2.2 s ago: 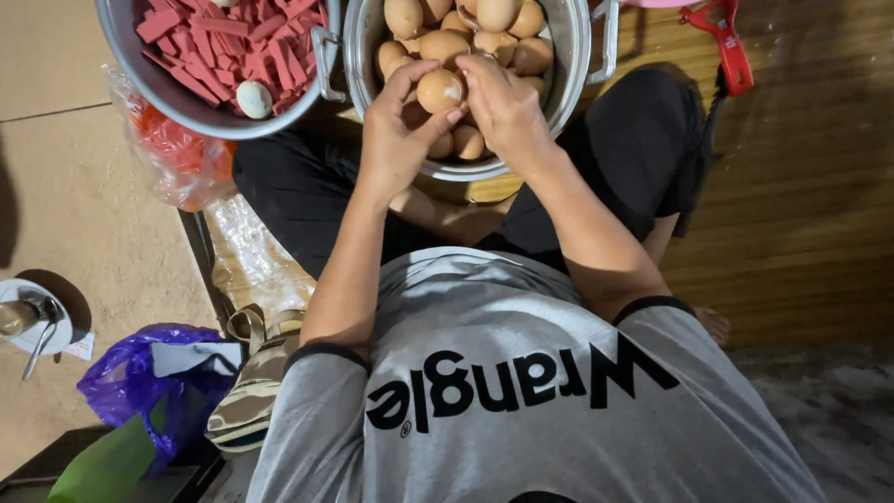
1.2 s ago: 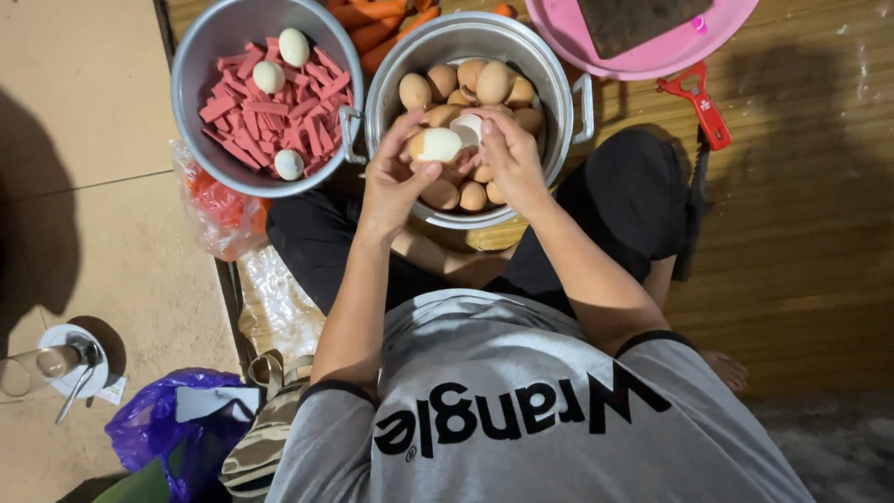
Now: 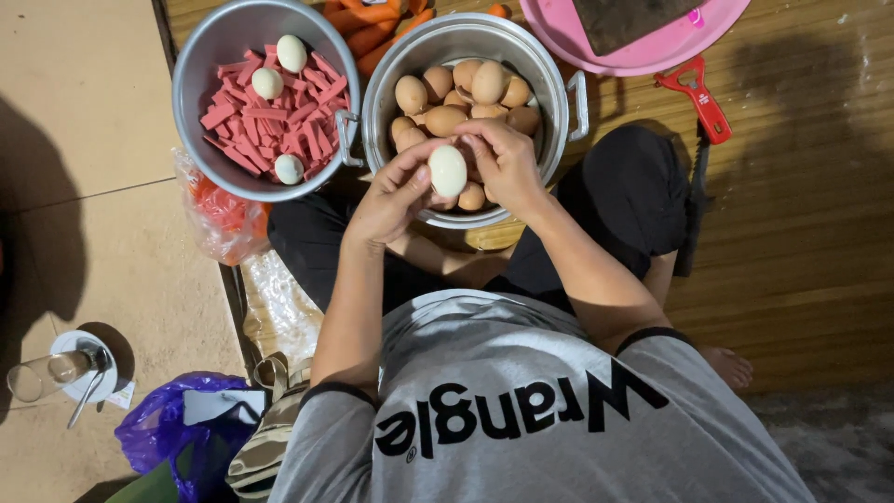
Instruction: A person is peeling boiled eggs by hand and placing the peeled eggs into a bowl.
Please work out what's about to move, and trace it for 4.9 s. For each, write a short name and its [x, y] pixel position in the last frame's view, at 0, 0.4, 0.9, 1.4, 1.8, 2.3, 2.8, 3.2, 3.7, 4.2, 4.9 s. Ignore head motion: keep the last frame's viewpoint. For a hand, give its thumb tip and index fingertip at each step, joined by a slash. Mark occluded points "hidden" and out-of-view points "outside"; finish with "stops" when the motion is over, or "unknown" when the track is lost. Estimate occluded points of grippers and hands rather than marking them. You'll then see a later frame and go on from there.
boiled egg: [447, 170] [433, 146] [438, 150] [442, 155] [444, 157] [435, 153] [437, 162] [436, 161] [433, 155] [430, 152] [439, 164]
left hand: [427, 167]/[442, 137] [412, 144]/[422, 124] [455, 172]/[423, 113] [459, 172]/[436, 119] [460, 172]/[438, 122] [441, 168]/[418, 114] [452, 176]/[435, 121] [457, 178]/[440, 123] [454, 169]/[443, 122] [441, 168]/[426, 117] [450, 180]/[440, 128]
right hand: [466, 135]/[451, 130] [447, 150]/[444, 123] [430, 166]/[441, 129] [443, 153]/[439, 131] [454, 146]/[444, 131] [469, 130]/[461, 119] [441, 158]/[434, 138] [459, 145]/[443, 135] [449, 156]/[440, 135] [472, 139]/[451, 124] [448, 152]/[442, 142]

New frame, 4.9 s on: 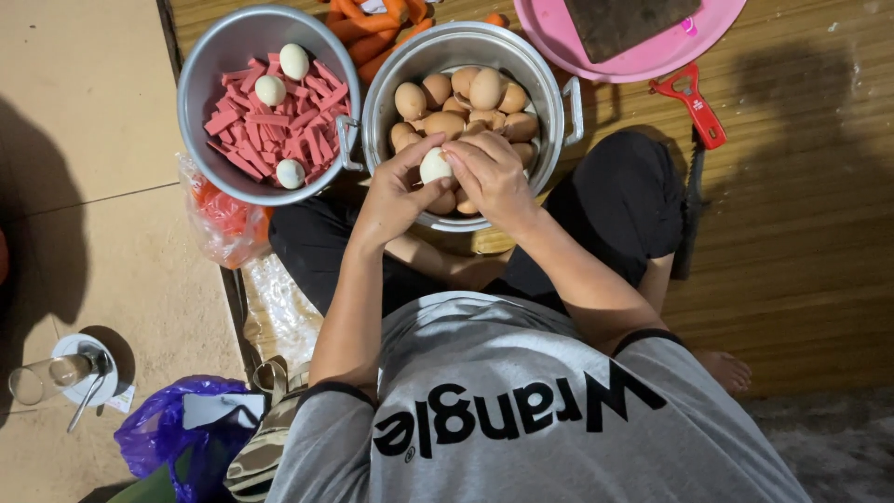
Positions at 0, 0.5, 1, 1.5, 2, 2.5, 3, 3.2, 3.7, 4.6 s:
boiled egg: [437, 166] [437, 169] [441, 170] [430, 162] [438, 165] [423, 152] [432, 152] [431, 150] [426, 152] [329, 121]
left hand: [448, 182]/[439, 132] [449, 183]/[438, 137] [450, 186]/[439, 137] [439, 176]/[432, 130] [448, 178]/[436, 134] [425, 166]/[409, 124] [444, 167]/[434, 127] [449, 168]/[432, 126] [426, 163]/[400, 116] [340, 136]/[288, 83]
right hand: [446, 154]/[440, 144] [445, 156]/[440, 148] [460, 142]/[458, 139] [440, 162]/[437, 145] [453, 152]/[457, 153] [465, 143]/[455, 139] [454, 145]/[443, 128] [461, 143]/[450, 127] [480, 130]/[468, 119] [463, 142]/[466, 144]

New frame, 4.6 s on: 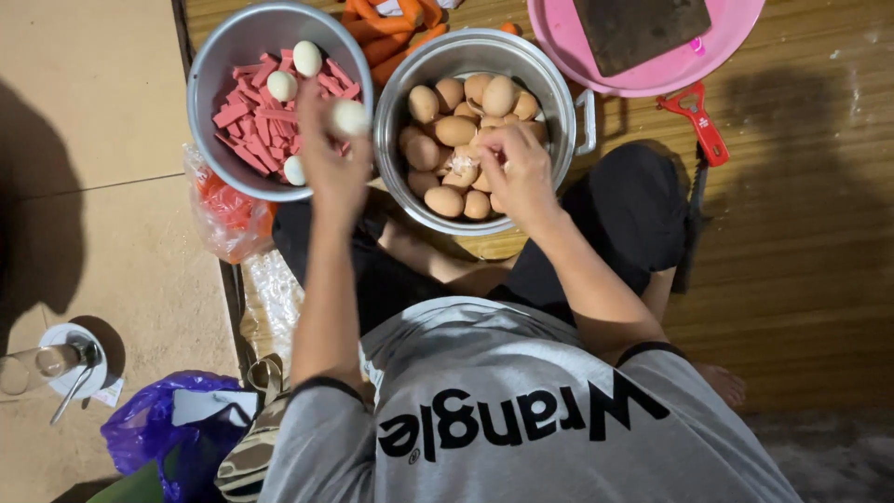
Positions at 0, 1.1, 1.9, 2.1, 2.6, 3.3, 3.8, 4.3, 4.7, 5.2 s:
boiled egg: [444, 201] [443, 191] [438, 201] [436, 202] [436, 151] [456, 143] [448, 153] [457, 208] [454, 157] [455, 151]
left hand: [359, 134]/[313, 78] [339, 141]/[324, 120] [348, 148]/[336, 128] [352, 149]/[339, 127] [464, 183]/[418, 122] [467, 169]/[440, 115] [458, 178]/[436, 124] [410, 158]/[393, 109] [459, 207]/[436, 134] [467, 177]/[447, 122]
right hand: [482, 146]/[485, 149] [443, 208]/[458, 174] [438, 219]/[451, 184] [437, 222]/[449, 188] [449, 131]/[444, 134] [452, 154]/[454, 119] [455, 159]/[450, 128] [450, 220]/[439, 199] [450, 166]/[458, 130] [457, 164]/[456, 130]

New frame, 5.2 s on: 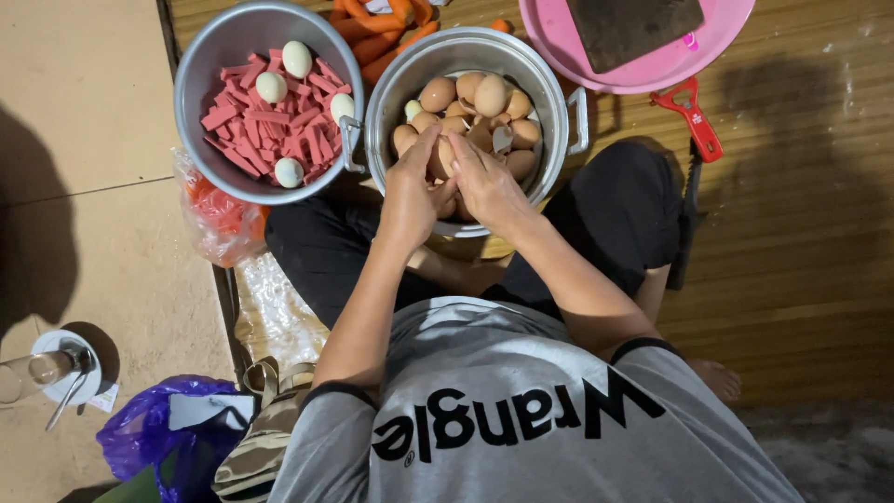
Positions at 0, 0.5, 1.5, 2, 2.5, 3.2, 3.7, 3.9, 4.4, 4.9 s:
right hand: [448, 168]/[446, 133] [465, 162]/[455, 138] [448, 162]/[449, 128] [465, 154]/[453, 136] [452, 158]/[444, 135] [462, 151]/[452, 129] [446, 165]/[447, 133] [450, 164]/[449, 130] [466, 152]/[452, 133] [454, 162]/[442, 139]

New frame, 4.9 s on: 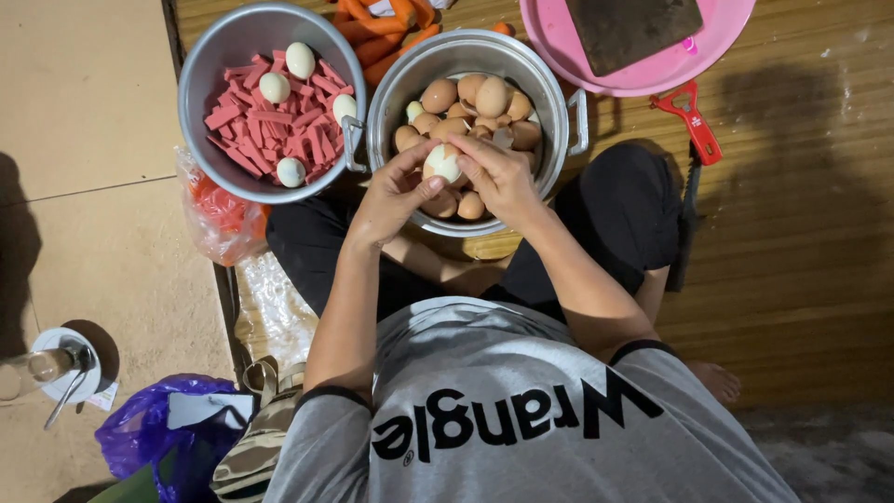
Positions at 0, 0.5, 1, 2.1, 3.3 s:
boiled egg: [444, 166] [444, 174] [432, 152] [441, 156] [445, 156]
left hand: [444, 180]/[437, 140] [445, 194]/[441, 152] [433, 174]/[414, 118] [442, 165]/[431, 133] [459, 179]/[445, 116]
right hand: [456, 160]/[444, 137] [467, 146]/[449, 132] [471, 140]/[470, 117] [473, 141]/[462, 125] [449, 163]/[452, 134]

